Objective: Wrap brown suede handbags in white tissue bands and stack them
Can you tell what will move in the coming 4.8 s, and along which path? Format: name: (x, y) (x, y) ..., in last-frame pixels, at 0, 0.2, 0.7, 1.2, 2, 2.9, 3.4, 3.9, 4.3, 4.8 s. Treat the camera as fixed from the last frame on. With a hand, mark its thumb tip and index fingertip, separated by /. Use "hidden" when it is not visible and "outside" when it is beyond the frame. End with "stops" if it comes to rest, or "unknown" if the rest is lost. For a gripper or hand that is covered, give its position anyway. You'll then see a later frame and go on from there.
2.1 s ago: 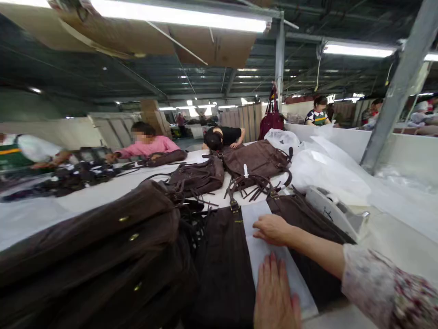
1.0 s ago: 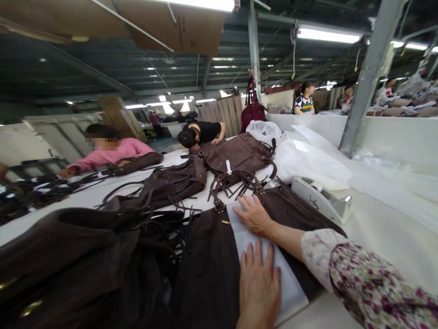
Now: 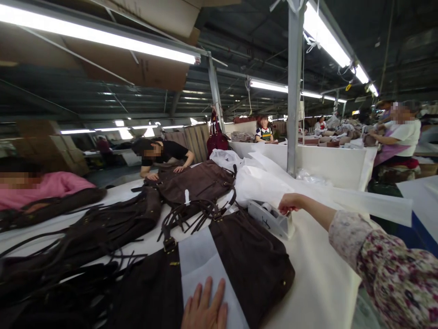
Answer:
piece of clear tape: (283, 213) (288, 208) (262, 255) (219, 271) (218, 266) hidden hidden hidden hidden hidden
piece of clear tape: hidden hidden hidden hidden hidden hidden (302, 229) (183, 293) (187, 298) (186, 284)
left hand: (222, 307)/(224, 282) (223, 305)/(225, 280) (227, 315)/(230, 288) (232, 316)/(231, 294) (234, 313)/(230, 288) (220, 304)/(210, 282) unknown
right hand: (276, 208)/(282, 211) (290, 210)/(294, 212) (266, 261)/(269, 264) (218, 266)/(219, 269) (216, 263)/(218, 246) (276, 207)/(282, 213) (305, 228)/(308, 231) (200, 281)/(204, 282) (194, 285)/(197, 290) (195, 276)/(195, 270)

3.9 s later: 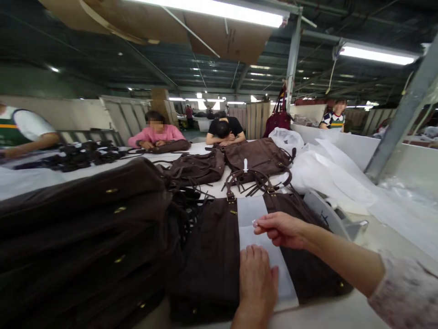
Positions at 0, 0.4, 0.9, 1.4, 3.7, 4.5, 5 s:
brown suede handbag: (259, 251) (259, 251) (259, 251) (259, 251) (283, 212) (288, 227) (278, 227)
piece of clear tape: (255, 224) (244, 231) (243, 222) (243, 224) hidden (250, 228) (250, 228)
left hand: (274, 265)/(265, 251) (279, 266)/(269, 250) (276, 267)/(268, 255) (276, 267)/(267, 257) (329, 235)/(348, 237) (331, 233)/(345, 239) (334, 244)/(339, 234)
right hand: (259, 224)/(260, 226) (245, 225)/(246, 230) (245, 220)/(246, 216) (241, 222)/(245, 217) (333, 217)/(322, 222) (364, 257)/(350, 246) (347, 259)/(341, 249)

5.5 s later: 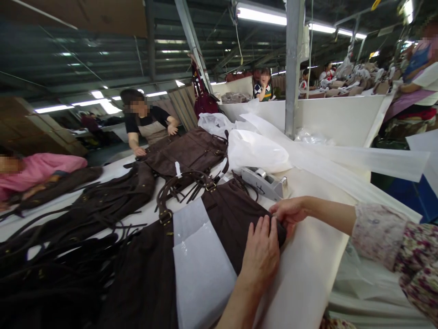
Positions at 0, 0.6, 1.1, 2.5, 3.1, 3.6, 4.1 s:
brown suede handbag: (195, 256) (206, 274) (211, 275) (218, 277) (183, 321) (175, 325) (187, 300)
left hand: (275, 244)/(277, 221) (303, 270)/(289, 233) (304, 275)/(289, 235) outside outside outside outside/(123, 314)
right hand: (278, 227)/(268, 223) (287, 235)/(276, 228) (237, 195)/(242, 198) (216, 211)/(214, 203) outside outside outside

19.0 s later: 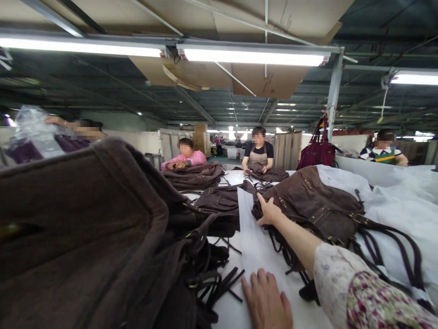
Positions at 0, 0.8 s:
left hand: (281, 294)/(271, 275) (273, 281)/(272, 271)
right hand: (258, 221)/(265, 193) (284, 218)/(283, 216)

